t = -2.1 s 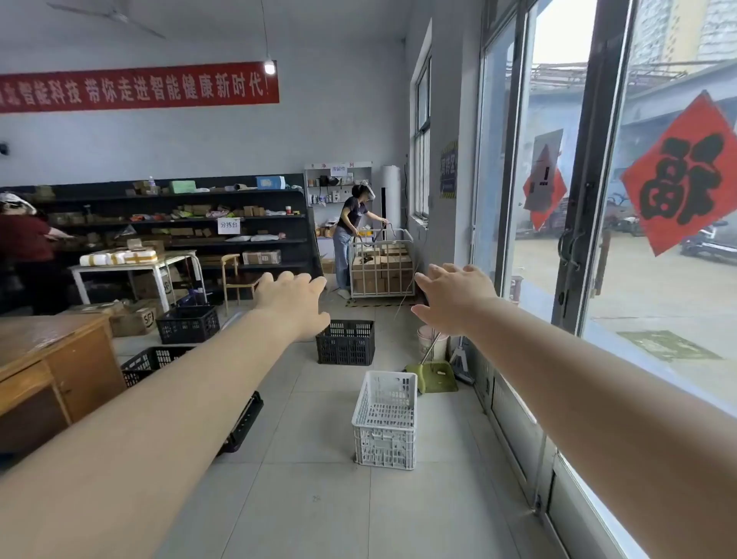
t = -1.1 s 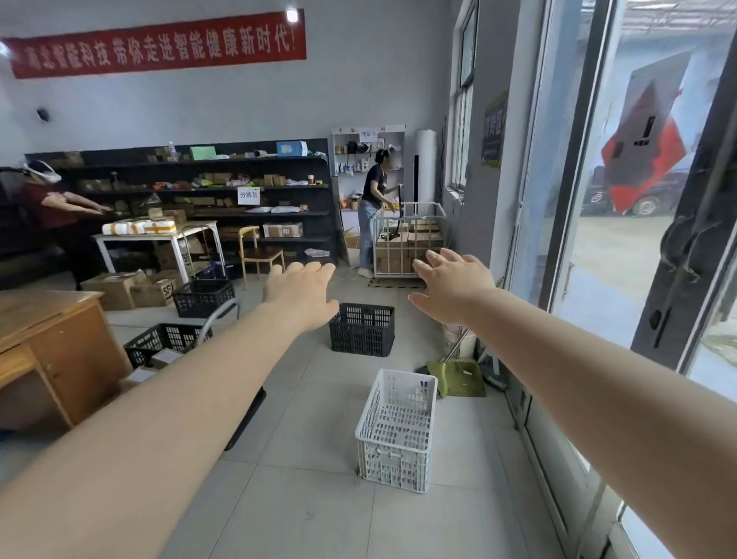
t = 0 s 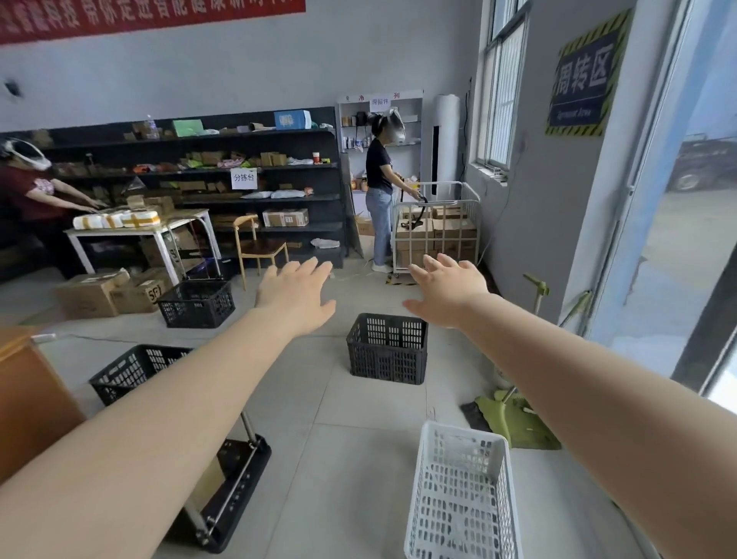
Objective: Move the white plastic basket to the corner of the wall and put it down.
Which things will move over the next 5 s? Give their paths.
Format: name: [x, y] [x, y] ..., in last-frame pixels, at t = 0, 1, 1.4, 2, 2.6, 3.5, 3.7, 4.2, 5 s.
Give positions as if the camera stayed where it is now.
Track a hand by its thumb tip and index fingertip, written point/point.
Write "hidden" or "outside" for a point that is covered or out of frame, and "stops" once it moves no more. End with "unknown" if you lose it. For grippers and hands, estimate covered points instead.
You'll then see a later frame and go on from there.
white plastic basket: [463, 501] [463, 501] [463, 501] [463, 501] [463, 501] [459, 507] [458, 509] [452, 491] [454, 397]
left hand: [335, 293]/[328, 253] [359, 251]/[364, 234] [413, 244]/[421, 231] [494, 278]/[509, 270] [481, 376]/[494, 378] [467, 439]/[470, 435] [469, 440]/[470, 439] [471, 425]/[470, 425] [486, 335]/[480, 337]
right hand: [401, 296]/[407, 257] [402, 270]/[418, 254] [451, 268]/[472, 257] [522, 320]/[551, 321] [479, 439]/[501, 460] outside outside outside/[454, 551] [456, 450]/[441, 440]

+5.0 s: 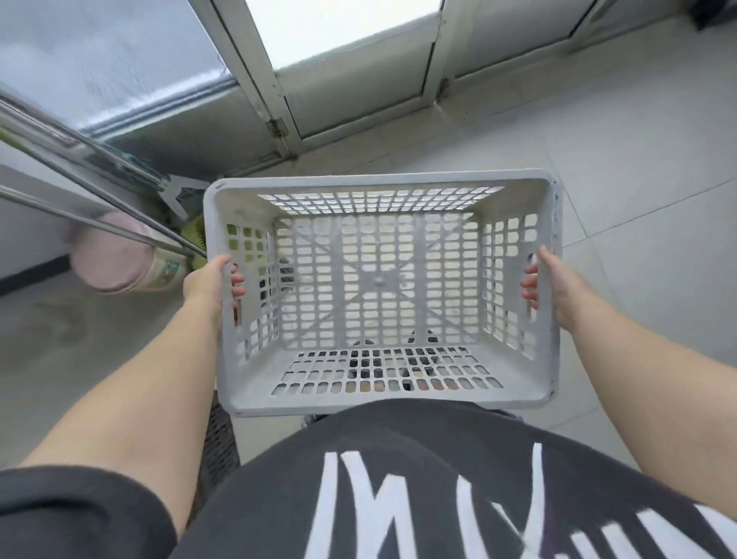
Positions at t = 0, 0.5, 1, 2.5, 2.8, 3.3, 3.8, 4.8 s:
white plastic basket: [383, 288] [412, 261] [538, 155] outside outside outside outside outside
left hand: [229, 254]/[239, 267] [238, 177]/[248, 199] [373, 4]/[369, 42] outside outside outside outside outside
right hand: [538, 245]/[528, 272] [622, 213]/[576, 256] outside/[710, 175] outside outside outside outside outside

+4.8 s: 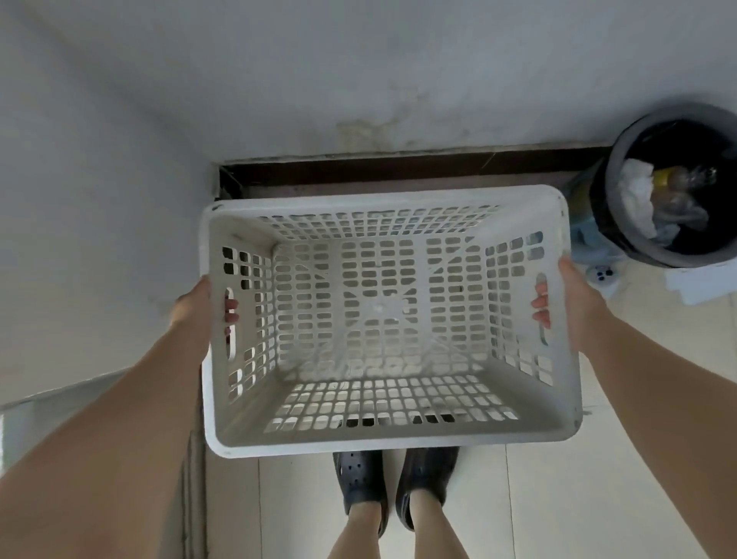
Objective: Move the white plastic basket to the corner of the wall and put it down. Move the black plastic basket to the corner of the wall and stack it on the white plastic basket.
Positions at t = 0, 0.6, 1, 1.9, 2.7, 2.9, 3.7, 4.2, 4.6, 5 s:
white plastic basket: [386, 316] [384, 292] [385, 298] hidden hidden hidden hidden hidden hidden hidden
left hand: [207, 279]/[230, 295] [244, 257]/[266, 274] [259, 264]/[249, 253] unknown
right hand: [555, 250]/[536, 288] [519, 244]/[503, 277] [501, 243]/[518, 239] unknown

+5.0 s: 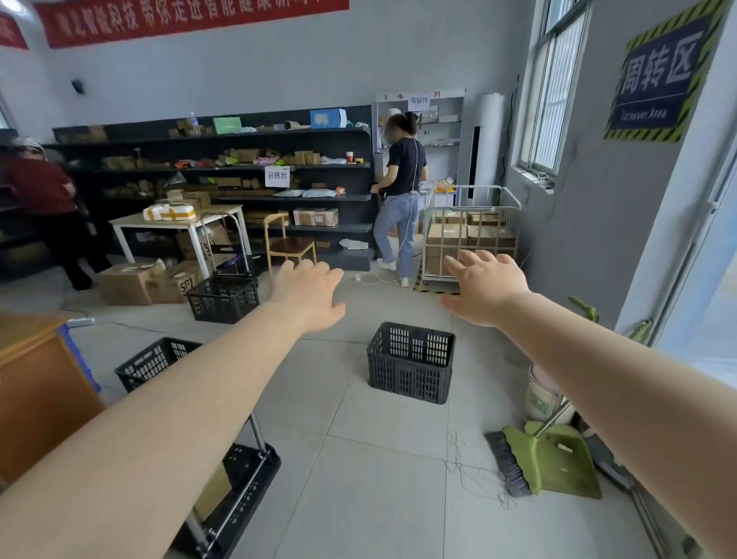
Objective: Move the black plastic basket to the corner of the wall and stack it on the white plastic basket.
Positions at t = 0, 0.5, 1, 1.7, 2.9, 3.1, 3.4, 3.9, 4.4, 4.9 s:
black plastic basket: [411, 362] [411, 362] [411, 362] [411, 362] [411, 362] [411, 362] [414, 362] [414, 364] [410, 355] [410, 306]
left hand: [345, 298]/[337, 268] [353, 246]/[349, 231] [373, 232]/[370, 223] [386, 226]/[385, 219] [387, 314]/[385, 312] [382, 329]/[379, 327] [381, 338]/[376, 339] [378, 338]/[379, 343] [378, 332]/[379, 336] [379, 282]/[378, 286]
right hand: [438, 292]/[444, 251] [406, 244]/[414, 222] [417, 232]/[424, 217] [425, 230]/[432, 220] [442, 325]/[448, 320] [442, 344]/[454, 339] [446, 350]/[456, 352] [452, 352]/[450, 355] [449, 343]/[446, 347] [451, 291]/[449, 294]

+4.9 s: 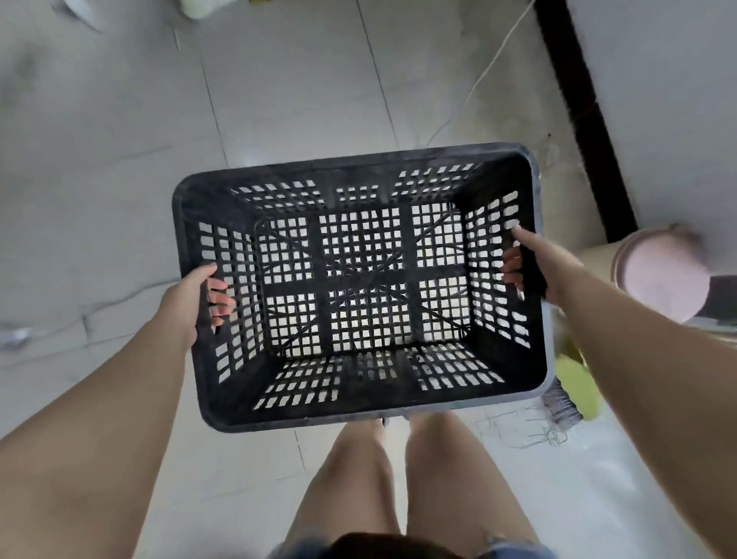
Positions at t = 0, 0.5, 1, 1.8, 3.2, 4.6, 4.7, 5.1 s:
black plastic basket: [364, 284] [478, 252] [652, 245] outside outside outside outside outside
left hand: [214, 263]/[224, 286] [213, 38]/[242, 145] outside/[507, 16] outside outside outside outside outside
right hand: [510, 223]/[512, 255] outside outside outside outside outside outside outside

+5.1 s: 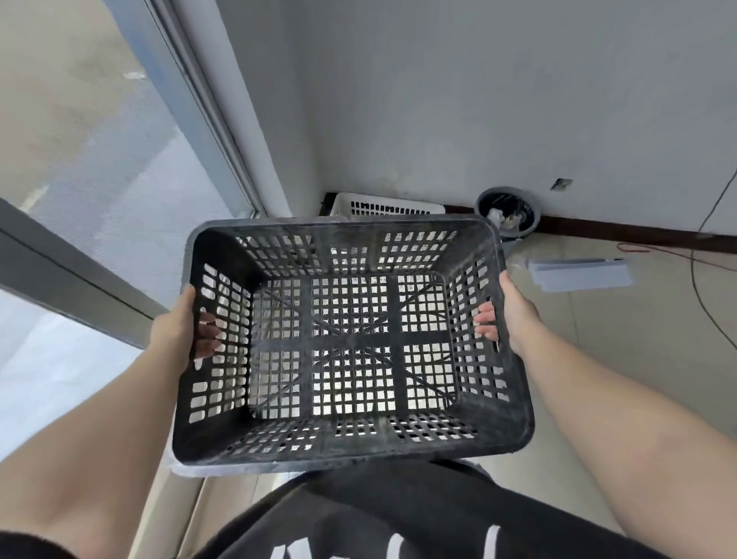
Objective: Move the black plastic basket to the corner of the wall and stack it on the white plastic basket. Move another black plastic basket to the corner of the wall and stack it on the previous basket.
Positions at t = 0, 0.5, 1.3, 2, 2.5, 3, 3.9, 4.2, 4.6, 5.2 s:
black plastic basket: [352, 343] [361, 208] [386, 143] [387, 175] [385, 180] [384, 170] [386, 179] [386, 180] [386, 181] [385, 151]
left hand: [193, 286]/[211, 320] [246, 173]/[261, 201] [303, 121]/[311, 140] [327, 154]/[331, 169] [329, 158]/[332, 172] [324, 152]/[329, 167] [328, 159]/[333, 174] [327, 161]/[332, 177] [328, 162]/[333, 178] [366, 102]/[361, 99]
right hand: [500, 269]/[476, 312] [478, 173]/[462, 209] [476, 135]/[460, 158] [458, 174]/[446, 187] [457, 179]/[446, 193] [456, 169]/[444, 183] [457, 178]/[445, 192] [457, 178]/[445, 192] [455, 177]/[444, 192] [442, 124]/[457, 120]

